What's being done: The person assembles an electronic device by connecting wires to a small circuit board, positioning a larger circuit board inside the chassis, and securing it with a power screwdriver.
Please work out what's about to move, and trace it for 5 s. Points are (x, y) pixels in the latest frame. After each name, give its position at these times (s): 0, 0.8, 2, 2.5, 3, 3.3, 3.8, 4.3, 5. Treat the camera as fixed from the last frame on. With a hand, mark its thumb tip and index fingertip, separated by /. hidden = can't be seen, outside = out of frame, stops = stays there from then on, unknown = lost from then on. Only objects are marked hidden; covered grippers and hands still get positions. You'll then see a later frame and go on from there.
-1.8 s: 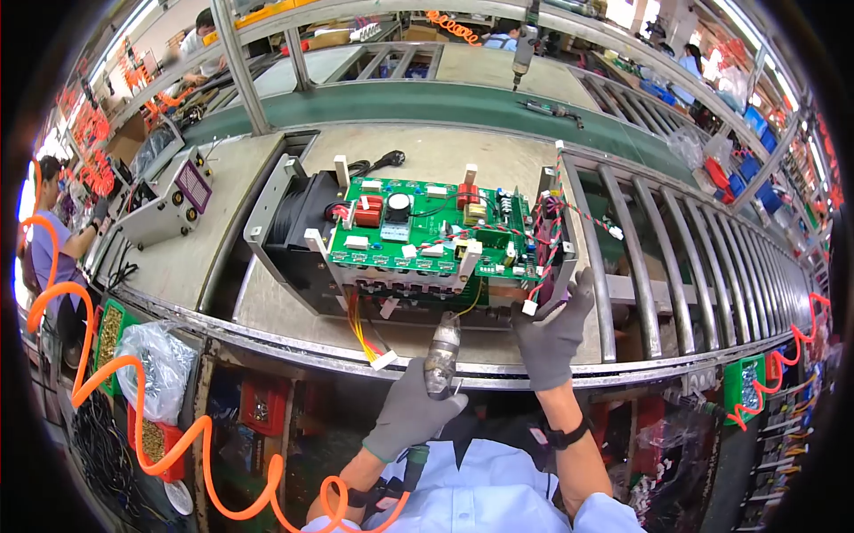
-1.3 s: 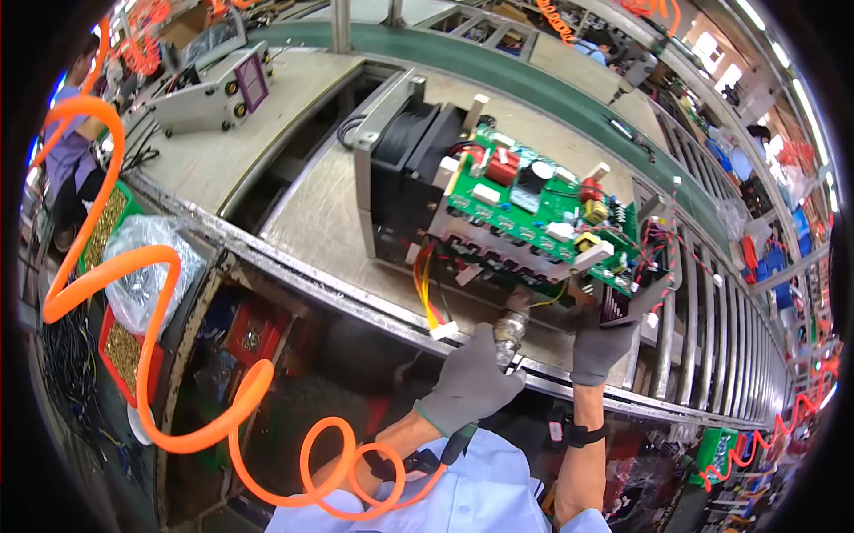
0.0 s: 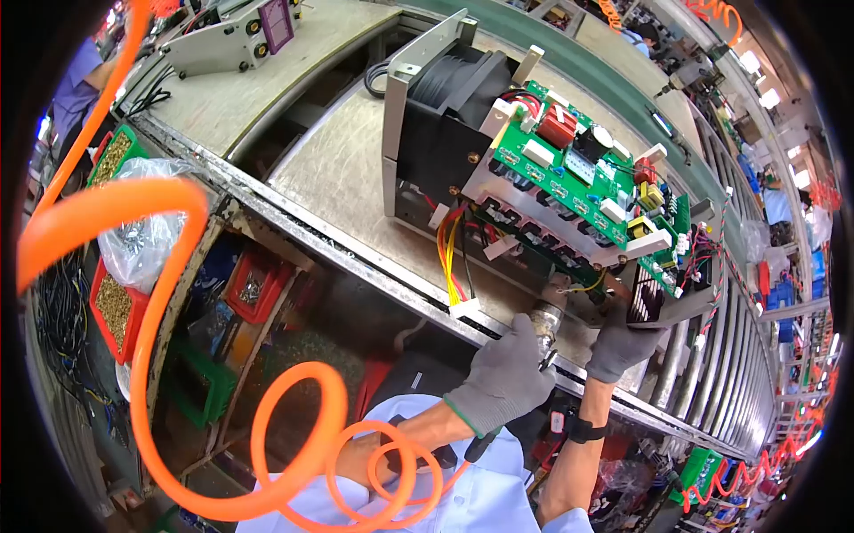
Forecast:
pneumatic screwdriver with orange hose: (543, 330) (545, 332) (544, 338) (534, 352) (545, 346) (543, 340) (560, 342) (559, 340) (555, 347)
assembled chassis with green circuit board: (554, 189) (557, 191) (618, 205) stops
left hand: (543, 369)/(519, 336) (547, 380)/(521, 341) (548, 385)/(522, 342) (538, 400)/(515, 355) (546, 402)/(524, 355) (550, 383)/(530, 344) (584, 330)/(558, 309) (588, 328)/(556, 317) (591, 322)/(561, 317)
right hand: (620, 297)/(656, 296) (618, 293)/(644, 294) (610, 357)/(613, 348) (607, 333)/(593, 328) (611, 328)/(597, 329) (608, 330)/(600, 329) (602, 319)/(624, 309) (598, 317)/(620, 304) (598, 316)/(622, 297)

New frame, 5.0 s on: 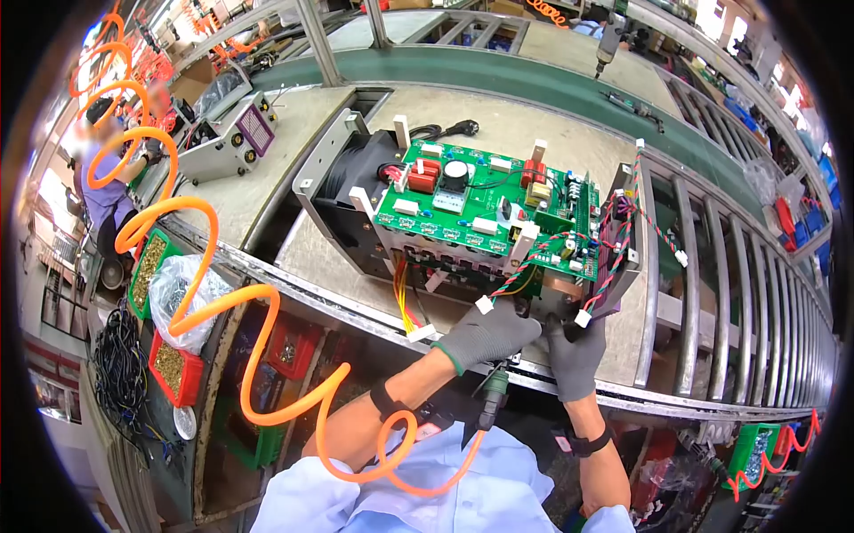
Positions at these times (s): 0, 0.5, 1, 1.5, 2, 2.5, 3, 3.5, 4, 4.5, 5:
pneumatic screwdriver with orange hose: (506, 353) (505, 361) (474, 361) (254, 411) (241, 285) (229, 280) stops
assembled chassis with green circuit board: (474, 220) (474, 220) (474, 220) (474, 220) (474, 220) (474, 220) (474, 220) (514, 217) (710, 284) (799, 356) (823, 355)
beige pallet board: (474, 200) (474, 200) (474, 200) (474, 200) (474, 200) (474, 200) (457, 209) (483, 209) (645, 234) (765, 302) (814, 343)
left hand: (536, 324)/(515, 325) (530, 327)/(516, 322) (503, 341)/(478, 346) (273, 395)/(292, 392) (244, 276)/(255, 279) (287, 318)/(298, 326) (271, 277)/(272, 271) (293, 275)/(297, 268) (285, 241)/(281, 232) (271, 202)/(253, 197) (296, 208)/(269, 204)
right hand: (556, 317)/(578, 293) (556, 319)/(580, 293) (567, 315)/(580, 294) (586, 322)/(602, 303) (610, 338)/(628, 316) (525, 380)/(538, 357) (325, 295)/(320, 273) (332, 280)/(331, 270) (497, 346)/(503, 332) (712, 393)/(715, 397) (705, 388)/(718, 379)

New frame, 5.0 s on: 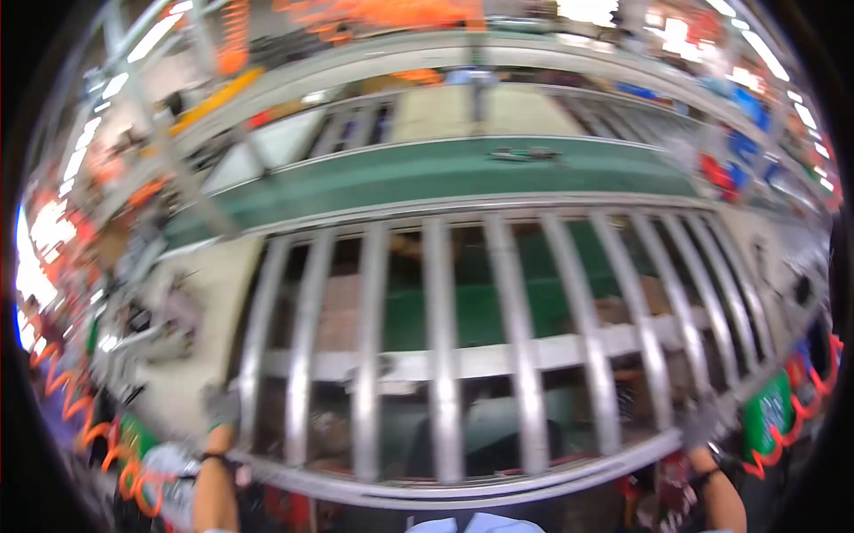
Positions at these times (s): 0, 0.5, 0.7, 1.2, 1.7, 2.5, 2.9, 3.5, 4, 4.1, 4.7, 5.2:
beige pallet board: (187, 333) (230, 353) (264, 356) (416, 348) stops
empty gray chassis with purple panel: (149, 333) (194, 350) (230, 351) (326, 380) (403, 393) (441, 461) (419, 441) (432, 427) (436, 422) (433, 421) (439, 411) (445, 398)
black power cord: (129, 393) (147, 412) (168, 429) (235, 461) (215, 430) (302, 352) stops
left hand: (236, 385)/(212, 384) (357, 426)/(306, 403) (432, 443)/(380, 412) (349, 496)/(330, 480) (232, 446)/(232, 434) (261, 392)/(245, 378) (277, 420)/(247, 406) (308, 441)/(288, 413) (260, 501)/(248, 493) (218, 515)/(212, 511) outside/(192, 531) outside/(195, 531)
right hand: (689, 404)/(700, 388) (692, 403)/(699, 391) (680, 398)/(685, 388) (444, 415)/(427, 381) (427, 412)/(454, 387) (485, 483)/(496, 473) (440, 466)/(464, 456) (444, 455)/(474, 443) (469, 446)/(483, 434) (474, 442)/(483, 433) (474, 437)/(485, 425) (461, 438)/(488, 422)

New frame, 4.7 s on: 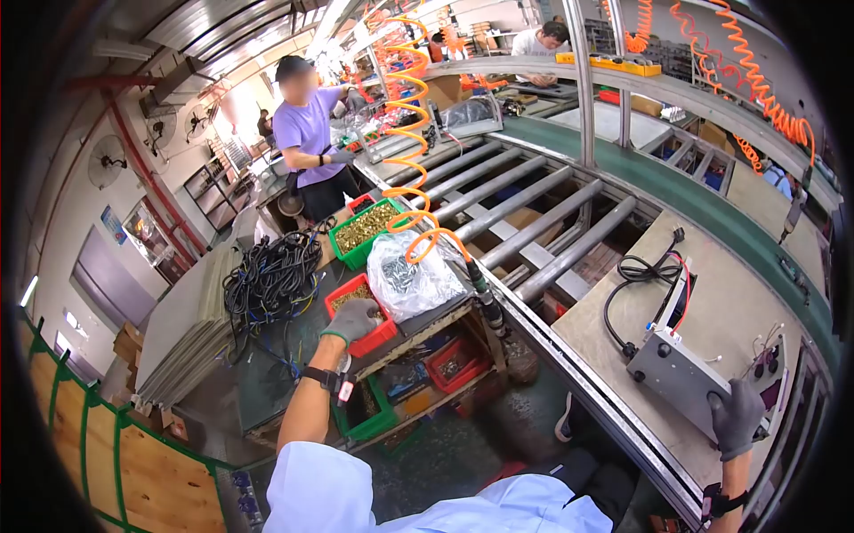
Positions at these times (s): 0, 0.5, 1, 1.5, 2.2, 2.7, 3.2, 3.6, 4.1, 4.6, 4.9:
pneumatic screwdriver with red hose: hidden hidden hidden hidden hidden hidden (632, 488) (616, 464) (601, 458) (622, 449) (645, 447)
small brass screws: hidden hidden (355, 312) (475, 365) (678, 424) stops
left hand: (377, 320)/(376, 311) (374, 322)/(375, 314) (357, 315)/(359, 313) (571, 385)/(575, 375) (671, 424)/(679, 415) (669, 412)/(671, 408) (636, 409)/(632, 420) (604, 395)/(602, 407) (590, 391)/(590, 400) (583, 388)/(584, 395) (519, 387)/(509, 387)

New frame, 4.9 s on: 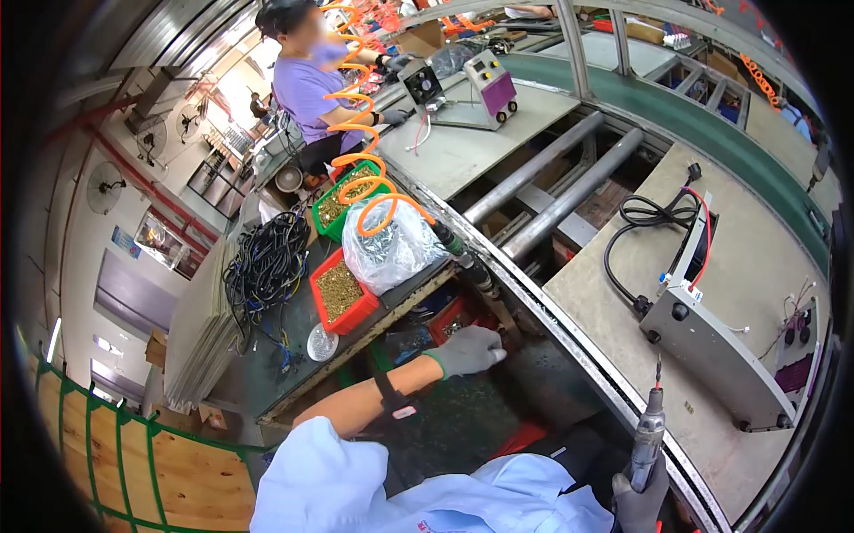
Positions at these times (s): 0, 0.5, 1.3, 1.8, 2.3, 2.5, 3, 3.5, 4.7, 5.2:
pneumatic screwdriver with red hose: (647, 440) (540, 410) (518, 413) (675, 444) (677, 457) (681, 457) (674, 456) (677, 457) (704, 508) (698, 491)
left hand: (507, 359)/(498, 358) (572, 404)/(562, 402) (590, 411)/(573, 408) (384, 258)/(382, 253) (384, 251)/(384, 245) (380, 242)/(380, 237) (385, 255)/(387, 249) (374, 243)/(372, 246) (677, 395)/(682, 388) (655, 376)/(660, 370)
right hand: (617, 476)/(637, 450) (517, 454)/(563, 413) (507, 455)/(541, 412) (639, 473)/(671, 448) (643, 486)/(673, 465) (647, 486)/(676, 467) (643, 484)/(671, 465) (645, 486)/(674, 466) (673, 525)/(690, 520) (668, 514)/(686, 503)

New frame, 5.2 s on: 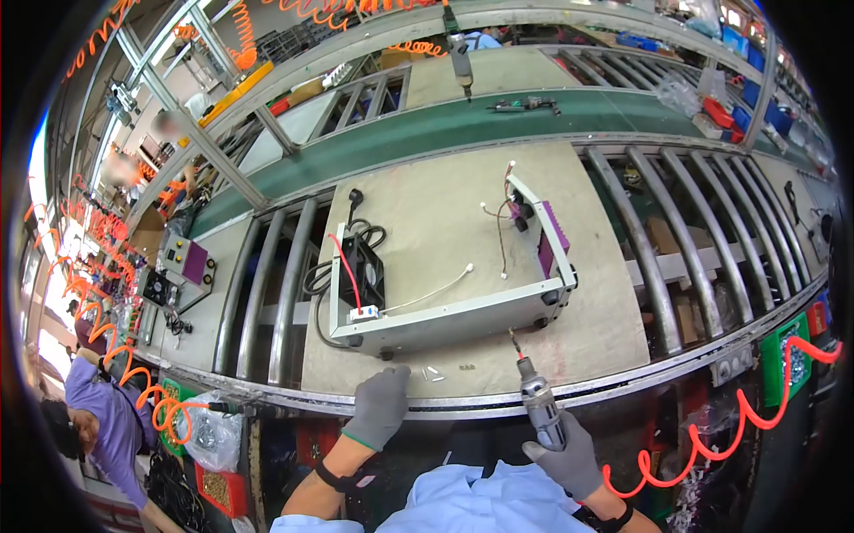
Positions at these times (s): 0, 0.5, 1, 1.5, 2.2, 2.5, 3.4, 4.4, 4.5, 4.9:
pneumatic screwdriver with red hose: (540, 406) (518, 404) (508, 402) (504, 408) (503, 408) (528, 419) (497, 448) (475, 462) stops
left hand: (403, 381)/(404, 374) (454, 275)/(458, 272) (479, 293)/(481, 296) (483, 298)/(485, 301) (481, 298)/(482, 299) (453, 317)/(456, 304) (449, 378)/(453, 382) (421, 401)/(430, 408) stops
right hand: (526, 447)/(545, 420) (498, 445)/(518, 424) (485, 445)/(505, 433) (485, 448)/(495, 438) (481, 441)/(492, 431) (510, 452)/(523, 441) (489, 483)/(507, 459) (476, 496)/(482, 479) (474, 496)/(481, 482) (473, 496)/(478, 484)

